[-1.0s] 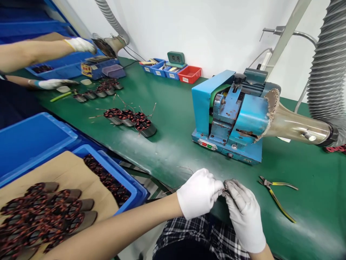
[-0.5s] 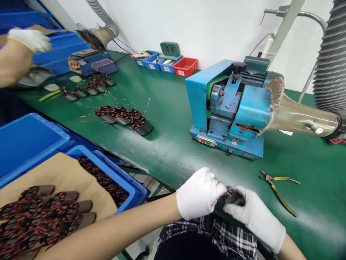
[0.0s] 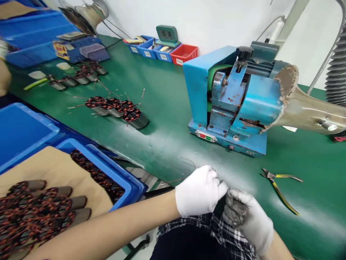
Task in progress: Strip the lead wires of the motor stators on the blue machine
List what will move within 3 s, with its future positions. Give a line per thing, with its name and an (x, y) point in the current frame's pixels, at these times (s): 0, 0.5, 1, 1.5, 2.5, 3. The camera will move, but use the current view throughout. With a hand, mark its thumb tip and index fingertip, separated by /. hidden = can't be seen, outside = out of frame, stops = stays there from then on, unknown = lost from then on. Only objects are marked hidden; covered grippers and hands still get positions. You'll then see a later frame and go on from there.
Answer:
motor stator with copper lead wires: (224, 196) (224, 197) (226, 193) (222, 189) (233, 203) (232, 203)
yellow-handled cutting pliers: (277, 183) (277, 183) (277, 183) (277, 183) (260, 202) (249, 215)
left hand: (218, 192)/(217, 191) (218, 190)/(219, 191) (219, 189)/(220, 191) (219, 187)/(221, 186) (236, 201)/(234, 202) (236, 200)/(235, 201)
right hand: (227, 189)/(228, 205) (222, 200)/(221, 197) (232, 196)/(226, 190) (288, 187)/(292, 183) unknown

